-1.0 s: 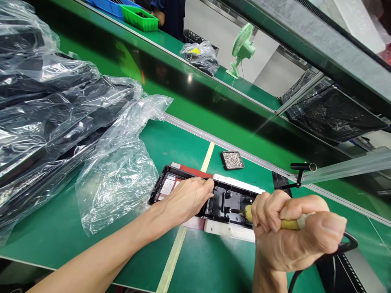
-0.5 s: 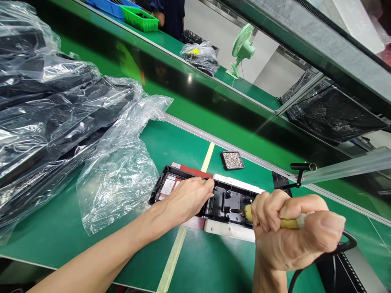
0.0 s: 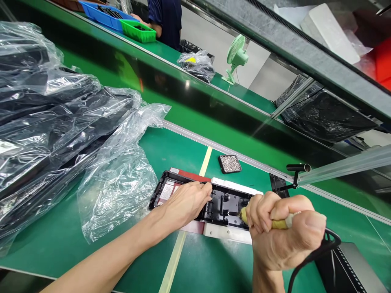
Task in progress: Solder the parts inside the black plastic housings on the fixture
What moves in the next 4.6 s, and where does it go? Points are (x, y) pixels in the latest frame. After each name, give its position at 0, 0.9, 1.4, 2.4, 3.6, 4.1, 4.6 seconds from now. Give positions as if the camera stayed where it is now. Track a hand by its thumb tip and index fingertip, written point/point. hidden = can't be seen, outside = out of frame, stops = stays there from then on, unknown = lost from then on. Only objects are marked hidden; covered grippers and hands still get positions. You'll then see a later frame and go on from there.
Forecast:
yellow-handled soldering iron: (272, 220) (273, 221) (272, 220) (276, 216) (273, 193) (268, 189) (270, 187)
right hand: (314, 211)/(278, 223) (304, 204)/(279, 220) (301, 204)/(278, 220) (307, 199)/(283, 220) (313, 171)/(292, 189) (300, 165)/(277, 184) (291, 161)/(273, 184)

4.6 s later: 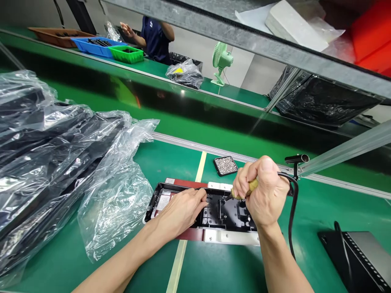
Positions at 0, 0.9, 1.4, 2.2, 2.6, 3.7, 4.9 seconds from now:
yellow-handled soldering iron: (249, 186) (256, 187) (257, 186) (259, 181) (255, 181) (257, 181) (262, 180)
left hand: (205, 201)/(203, 205) (206, 201)/(202, 205) (206, 199)/(203, 205) (262, 143)/(267, 171) (276, 144)/(268, 169) (277, 140)/(259, 175) (282, 150)/(274, 180)
right hand: (264, 158)/(253, 183) (258, 164)/(249, 190) (256, 163)/(249, 184) (252, 159)/(237, 173) (251, 156)/(240, 163) (246, 159)/(233, 164) (250, 158)/(235, 163)

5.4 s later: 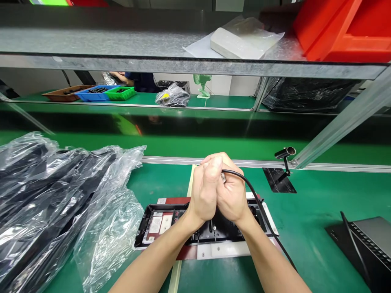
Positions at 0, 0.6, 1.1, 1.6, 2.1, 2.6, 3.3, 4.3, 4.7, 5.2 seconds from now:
left hand: (220, 156)/(234, 183) (216, 157)/(230, 179) (219, 158)/(233, 181) (218, 158)/(235, 182) (217, 158)/(232, 183) (218, 159)/(225, 185) (217, 161)/(223, 183) stops
right hand: (207, 167)/(200, 176) (207, 168)/(200, 176) (208, 169)/(209, 182) (209, 168)/(205, 178) (209, 168)/(205, 177) (207, 169)/(203, 178) (209, 168)/(205, 180) (207, 170)/(202, 176) (207, 170)/(201, 177) (208, 169)/(205, 180)

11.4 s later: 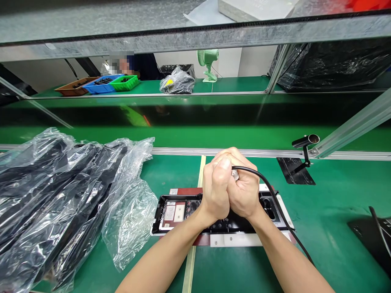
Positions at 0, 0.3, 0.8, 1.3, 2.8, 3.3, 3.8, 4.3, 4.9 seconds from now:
yellow-handled soldering iron: (232, 182) (232, 182) (231, 182) (232, 182) (229, 185) (225, 191) (222, 193) stops
left hand: (227, 159)/(229, 181) (227, 160)/(230, 181) (227, 159)/(231, 181) (227, 159)/(232, 181) (231, 160)/(232, 185) (205, 181)/(204, 195) (215, 209)/(207, 213) stops
right hand: (219, 165)/(215, 177) (219, 167)/(215, 178) (218, 166)/(215, 177) (218, 168)/(215, 177) (219, 166)/(210, 149) (230, 167)/(223, 186) (236, 162)/(231, 184) (237, 165)/(231, 187) (232, 166)/(230, 187)

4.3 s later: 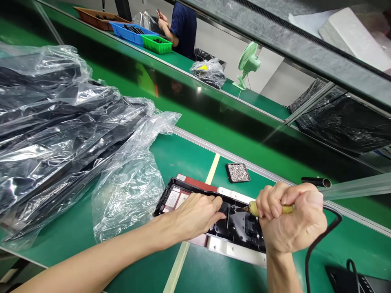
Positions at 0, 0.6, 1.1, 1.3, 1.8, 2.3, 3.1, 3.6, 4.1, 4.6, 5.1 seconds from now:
right hand: (303, 186)/(290, 206) (297, 185)/(288, 206) (291, 187)/(290, 207) (296, 185)/(288, 207) (303, 185)/(286, 207) (300, 182)/(287, 207) (297, 183)/(283, 207) (300, 181)/(285, 204) (293, 181)/(286, 205) (299, 182)/(285, 205) (298, 182)/(287, 208)

